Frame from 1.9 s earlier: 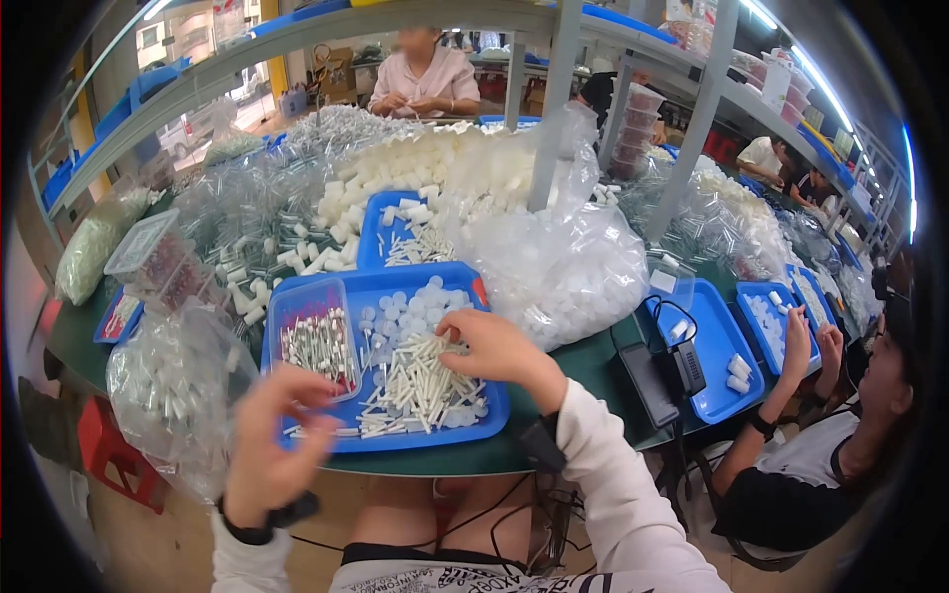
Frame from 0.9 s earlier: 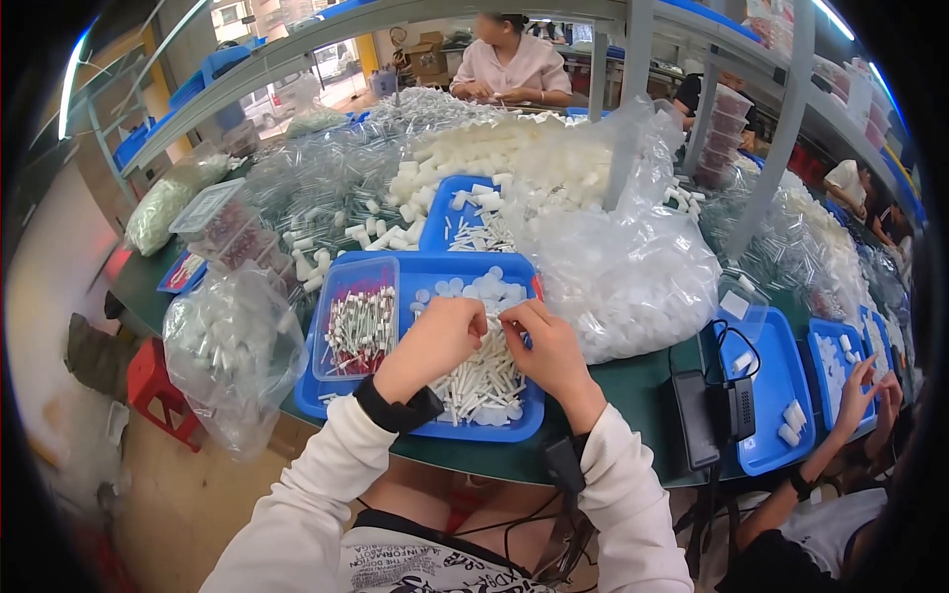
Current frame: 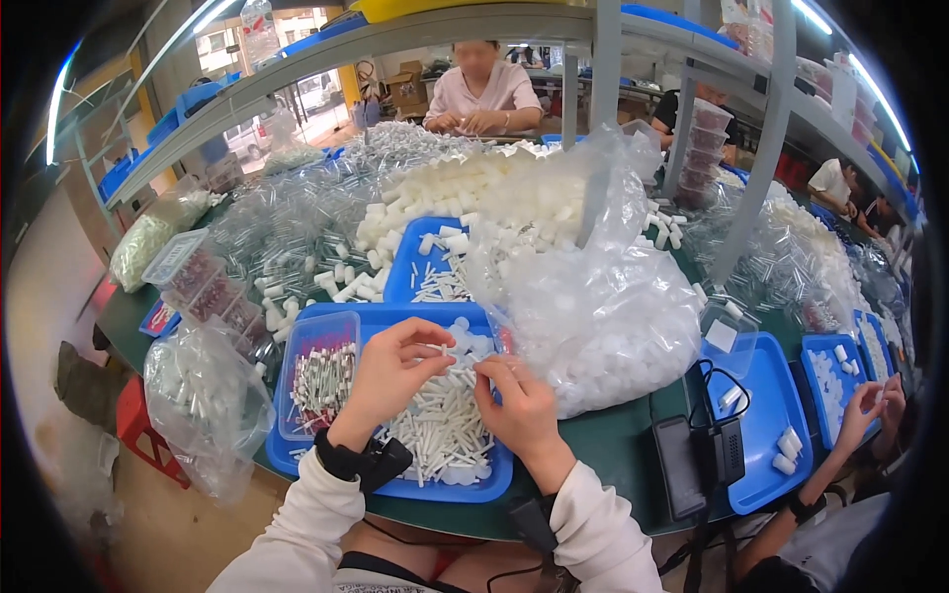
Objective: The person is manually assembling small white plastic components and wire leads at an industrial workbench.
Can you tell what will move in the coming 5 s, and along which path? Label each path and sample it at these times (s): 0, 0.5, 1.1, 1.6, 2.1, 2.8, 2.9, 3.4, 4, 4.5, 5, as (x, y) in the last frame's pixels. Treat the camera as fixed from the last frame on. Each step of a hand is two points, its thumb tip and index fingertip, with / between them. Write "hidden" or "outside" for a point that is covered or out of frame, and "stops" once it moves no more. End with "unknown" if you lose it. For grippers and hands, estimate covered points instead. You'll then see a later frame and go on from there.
left hand: (449, 361)/(447, 342) (464, 365)/(466, 352) (451, 364)/(463, 352) (441, 367)/(454, 351) (455, 363)/(471, 345) (413, 401)/(416, 379) (413, 423)/(418, 393) unknown

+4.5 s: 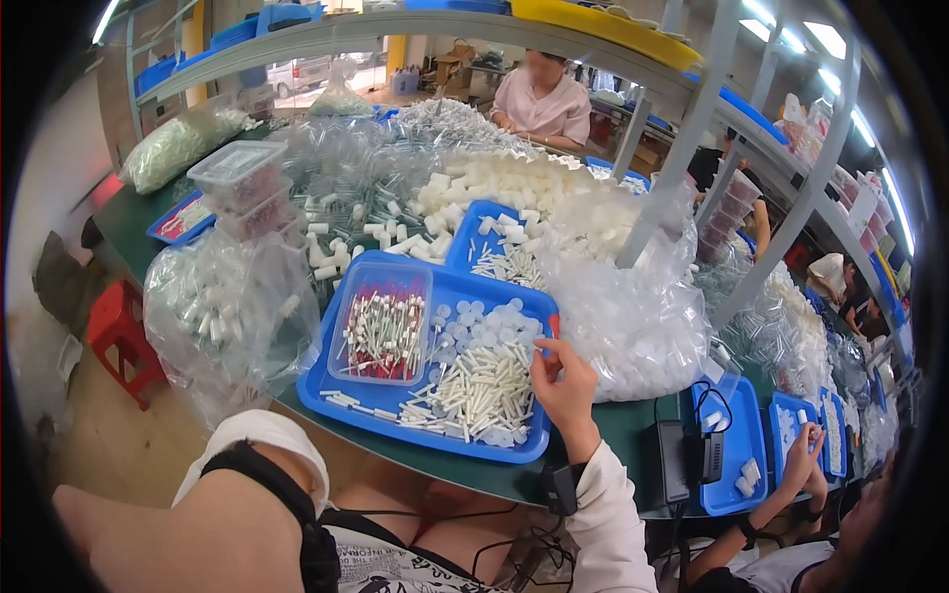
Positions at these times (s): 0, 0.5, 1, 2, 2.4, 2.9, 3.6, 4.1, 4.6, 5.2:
right hand: (536, 356)/(539, 346) (533, 356)/(535, 346) (529, 355)/(532, 343) (528, 354)/(530, 344) (531, 352)/(533, 340) (533, 353)/(535, 344) (539, 350)/(540, 341) (553, 359)/(555, 350) (534, 357)/(536, 348) (561, 349)/(560, 340)

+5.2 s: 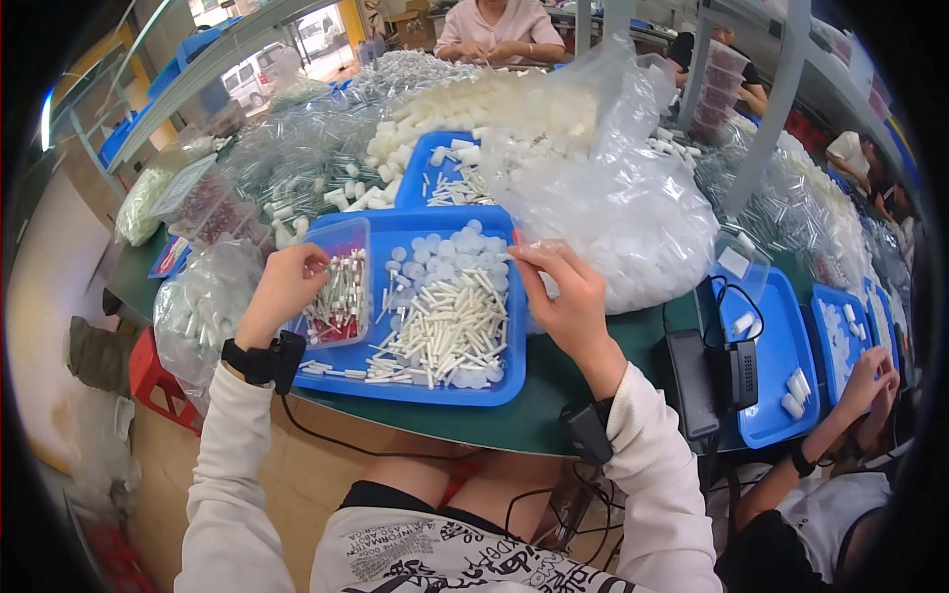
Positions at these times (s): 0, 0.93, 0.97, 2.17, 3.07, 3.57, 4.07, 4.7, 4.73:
small white plastic tube: (510, 251) (510, 251) (508, 252) (543, 266) (555, 271) (554, 262) (545, 260) (550, 252) (553, 252)
thin lead with white collar: (329, 267) (330, 242) (336, 241) (531, 280) (535, 276) (524, 290) (510, 280) (521, 254) (525, 254)
left hand: (324, 278)/(324, 262) (312, 233)/(314, 221) (319, 232)/(322, 219) (520, 284)/(527, 288) (522, 274)/(531, 277) (521, 276)/(535, 277) (490, 245)/(502, 245) (485, 249)/(491, 233) (490, 251)/(495, 235)
right hand: (527, 263)/(520, 253) (529, 269)/(518, 252) (527, 269)/(516, 253) (563, 262)/(552, 259) (555, 280)/(550, 266) (564, 267)/(560, 259) (555, 268)/(547, 259) (557, 258)/(549, 250) (557, 259)/(549, 252)

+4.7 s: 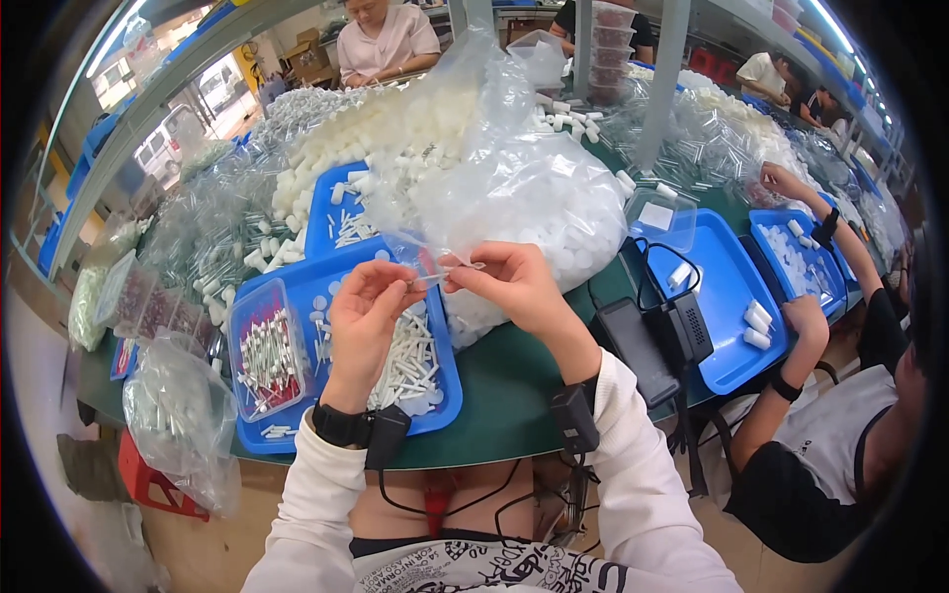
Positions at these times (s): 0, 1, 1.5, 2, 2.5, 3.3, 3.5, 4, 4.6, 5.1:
small white plastic tube: (452, 268) (448, 272) (454, 273) (456, 285) (455, 288) (446, 297) (447, 300) (444, 294) (429, 331) (387, 400)
thin lead with white collar: (427, 277) (422, 277) (429, 278) (436, 291) (437, 294) (431, 300) (432, 305) (426, 298) (419, 335) (378, 403)
left hand: (393, 285)/(394, 268) (400, 288)/(404, 276) (409, 291)/(410, 281) (426, 301)/(425, 290) (424, 310)/(421, 295) (425, 309)/(425, 301) (429, 312)/(427, 302) (420, 307)/(421, 294) (411, 342)/(411, 334) (368, 412)/(369, 401)
right hand: (457, 275)/(450, 269) (457, 273)/(450, 267) (460, 277)/(453, 271) (454, 287)/(453, 285) (455, 295)/(449, 287) (449, 299)/(448, 290) (449, 304)/(443, 288) (455, 301)/(455, 288) (433, 338)/(429, 327) (401, 410)/(395, 395)

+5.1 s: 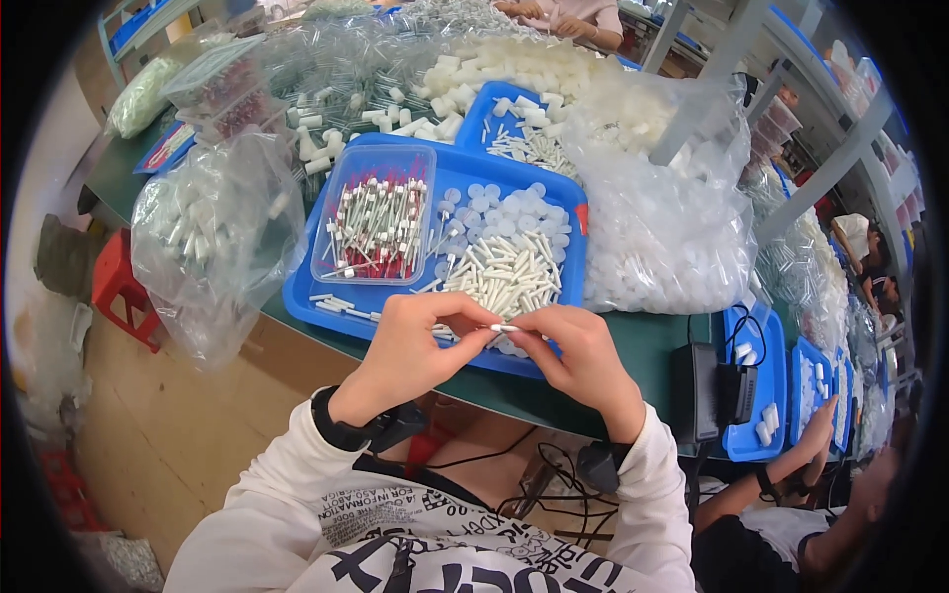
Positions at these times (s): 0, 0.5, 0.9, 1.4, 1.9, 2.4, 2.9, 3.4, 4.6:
small white plastic tube: (510, 329) (514, 236) (545, 246) (558, 234) (572, 222) (559, 208) (566, 234) (575, 270) (567, 213)
thin lead with white collar: (498, 328) (504, 230) (534, 241) (550, 232) (566, 215) (549, 197) (563, 212) (580, 232) (530, 189)
round translucent plastic cap: hidden hidden hidden hidden hidden hidden hidden (583, 213) (512, 181)
left hand: (487, 333)/(494, 322) (386, 275)/(373, 220) (374, 255)/(374, 237) (402, 225)/(412, 208) (450, 259)/(450, 249) (454, 253)/(445, 250) (479, 224)/(482, 207) (573, 232)/(591, 216) (521, 187)/(535, 162)
right hand: (514, 345)/(518, 328) (515, 260)/(522, 252) (544, 256)/(551, 251) (557, 246)/(563, 243) (568, 236)/(572, 221) (562, 223)/(572, 220) (554, 244)/(562, 239) (551, 254)/(558, 243) (588, 235)/(580, 221)

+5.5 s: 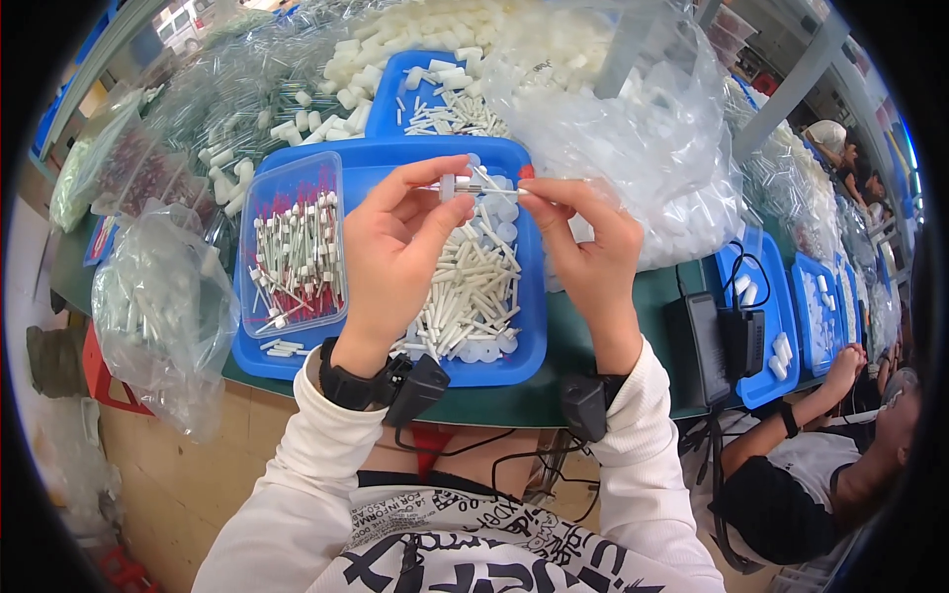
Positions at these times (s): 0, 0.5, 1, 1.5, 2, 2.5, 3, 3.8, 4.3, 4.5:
small white plastic tube: (501, 191) (498, 216) (496, 216) (500, 219) (499, 206) (503, 213) (494, 200) (509, 188) stops
thin lead with white collar: (469, 187) (484, 214) (481, 216) (484, 217) (477, 206) (478, 211) (473, 190) (498, 175) stops
round translucent plastic cap: (448, 187) (467, 214) (465, 218) (466, 219) (459, 208) (459, 212) (463, 184) (492, 167) stops
thin lead with white collar: hidden hidden hidden hidden hidden hidden hidden hidden (283, 216) (380, 193)
left hand: (462, 207)/(461, 161) (476, 235)/(482, 194) (475, 236)/(482, 197) (477, 238)/(483, 200) (470, 226)/(476, 187) (464, 225)/(475, 188) (470, 210)/(461, 143) (298, 233)/(293, 211) (282, 207)/(279, 197) (361, 192)/(366, 171)
right hand: (524, 199)/(532, 190) (513, 218)/(517, 211) (506, 223)/(517, 217) (510, 221)/(514, 219) (523, 209)/(515, 187) (515, 217)/(512, 197) (503, 215)/(509, 216) (736, 411)/(736, 395) (726, 450)/(746, 452) (756, 422)/(771, 412)

